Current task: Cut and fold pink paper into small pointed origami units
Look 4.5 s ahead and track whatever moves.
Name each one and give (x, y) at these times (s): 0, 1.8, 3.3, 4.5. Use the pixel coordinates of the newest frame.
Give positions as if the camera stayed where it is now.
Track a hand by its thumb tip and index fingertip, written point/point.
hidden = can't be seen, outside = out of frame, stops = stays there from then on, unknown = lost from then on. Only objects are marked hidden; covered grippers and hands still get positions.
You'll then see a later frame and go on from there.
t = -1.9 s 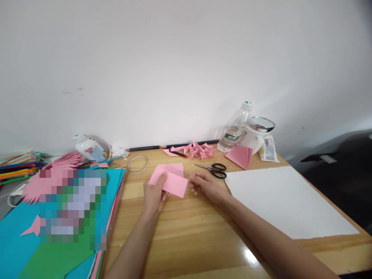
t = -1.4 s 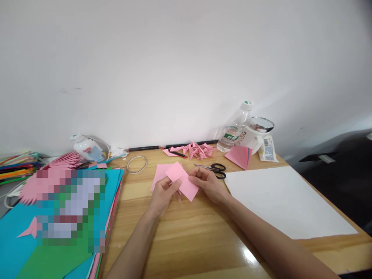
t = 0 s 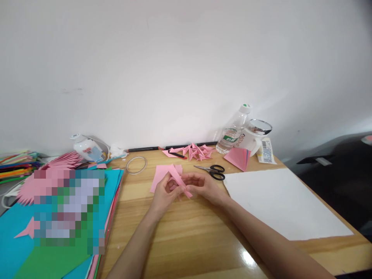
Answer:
pink paper piece with folds: (180, 181) (187, 181) (187, 190) (185, 193)
left hand: (187, 186)/(181, 170) (182, 192)/(191, 177) (187, 186)/(185, 182) (181, 181)/(179, 184)

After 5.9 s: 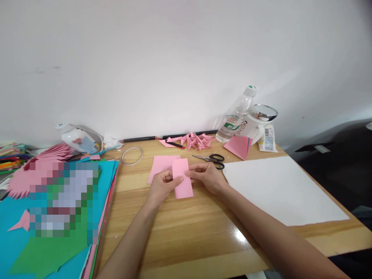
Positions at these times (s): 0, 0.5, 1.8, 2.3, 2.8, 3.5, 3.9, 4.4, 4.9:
pink paper piece with folds: (183, 178) (183, 180) (187, 190) (187, 196) (186, 191) (188, 179) (198, 154) (183, 165) (182, 173)
left hand: (186, 178)/(184, 175) (184, 177)/(180, 182) (191, 183)/(184, 192) (190, 188)/(181, 197) (186, 184)/(182, 191) (179, 178)/(179, 186) (180, 188)/(179, 170) (169, 172)/(168, 160) (178, 179)/(178, 170)
right hand: (186, 175)/(184, 173) (186, 175)/(185, 173) (185, 176)/(185, 172) (187, 182)/(186, 176) (189, 169)/(186, 170) (193, 161)/(196, 166) (208, 152)/(207, 152) (192, 162)/(189, 160) (188, 167)/(185, 169)

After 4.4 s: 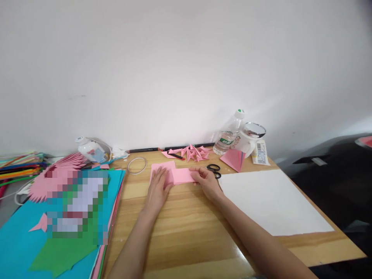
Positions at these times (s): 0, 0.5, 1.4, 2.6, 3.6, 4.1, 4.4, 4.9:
pink paper piece with folds: (183, 176) (182, 183) (176, 187) (177, 186) (179, 184) stops
left hand: (171, 181)/(170, 171) (178, 189)/(179, 180) (166, 191)/(167, 189) (174, 215)/(179, 203) (180, 223)/(182, 203) (181, 226)/(181, 203) (180, 225)/(181, 204) (178, 222)/(180, 203)
right hand: (191, 173)/(189, 171) (187, 178)/(185, 179) (183, 207)/(179, 206) (185, 197)/(186, 202) (192, 210)/(183, 198) (192, 211)/(184, 199) stops

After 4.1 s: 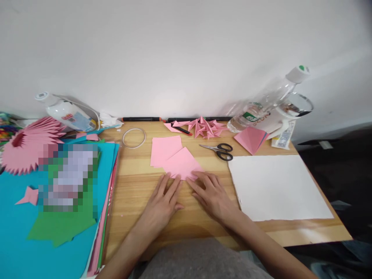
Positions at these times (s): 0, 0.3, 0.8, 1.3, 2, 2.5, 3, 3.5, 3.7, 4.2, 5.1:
pink paper piece with folds: (183, 164) (183, 165) (183, 165) (183, 165) (183, 165) (183, 166) (182, 163) (181, 166) (182, 166) (181, 165) (188, 183)
left hand: (181, 204)/(183, 183) (180, 203)/(183, 183) (179, 201)/(182, 183) (180, 202)/(179, 183) (181, 198)/(182, 179) (183, 198)/(183, 181) (181, 198)/(181, 180) (181, 196)/(179, 181) (181, 196)/(179, 181) (181, 197)/(179, 182) (178, 196)/(178, 186)
right hand: (194, 192)/(187, 180) (194, 193)/(186, 181) (195, 195)/(185, 182) (195, 195)/(186, 181) (197, 194)/(188, 182) (193, 188)/(189, 184) (180, 181)/(180, 181) (192, 180)/(193, 182) (193, 180)/(193, 181) (190, 179)/(192, 180) (198, 210)/(192, 203)

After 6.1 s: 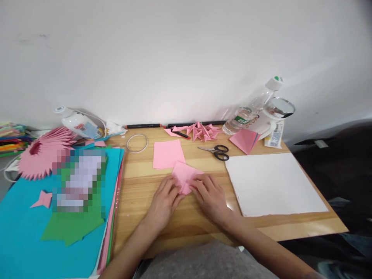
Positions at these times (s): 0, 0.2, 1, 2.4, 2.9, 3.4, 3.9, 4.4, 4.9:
pink paper piece with folds: (187, 177) (187, 176) (187, 176) (185, 176) (185, 177) (184, 177) (185, 177) (187, 180) (185, 186)
left hand: (183, 194)/(184, 191) (183, 193)/(184, 191) (178, 202)/(184, 194) (177, 206)/(188, 196) (183, 210)/(187, 200) (183, 208)/(187, 201) (182, 208)/(185, 202) (184, 213)/(184, 204) (174, 195)/(176, 188)
right hand: (195, 189)/(190, 186) (195, 209)/(184, 196) (194, 209)/(184, 194) (193, 210)/(184, 193) (191, 198)/(186, 194) (192, 188)/(188, 191) (201, 179)/(198, 181) (206, 180)/(195, 178) (195, 202)/(188, 202)

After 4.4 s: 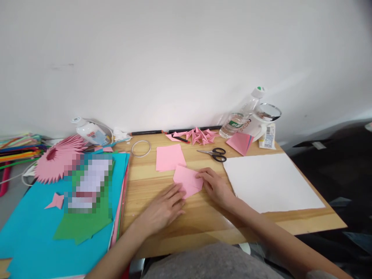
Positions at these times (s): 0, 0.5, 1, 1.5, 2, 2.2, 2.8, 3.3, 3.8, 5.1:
left hand: (186, 211)/(186, 203) (176, 195)/(178, 189) (178, 197)/(179, 191) (177, 197)/(180, 194) (177, 195)/(184, 190) (177, 195)/(184, 191) (177, 201)/(179, 196) (180, 195)/(181, 193) (179, 194)/(181, 192) (174, 197)/(184, 190)
right hand: (206, 180)/(196, 178) (196, 200)/(190, 200) (188, 194)/(189, 194) (185, 189)/(186, 189) (191, 193)/(185, 191) (194, 204)/(184, 196) (191, 209)/(183, 198) (193, 208)/(183, 199) (192, 208)/(182, 199) (190, 207)/(183, 197)

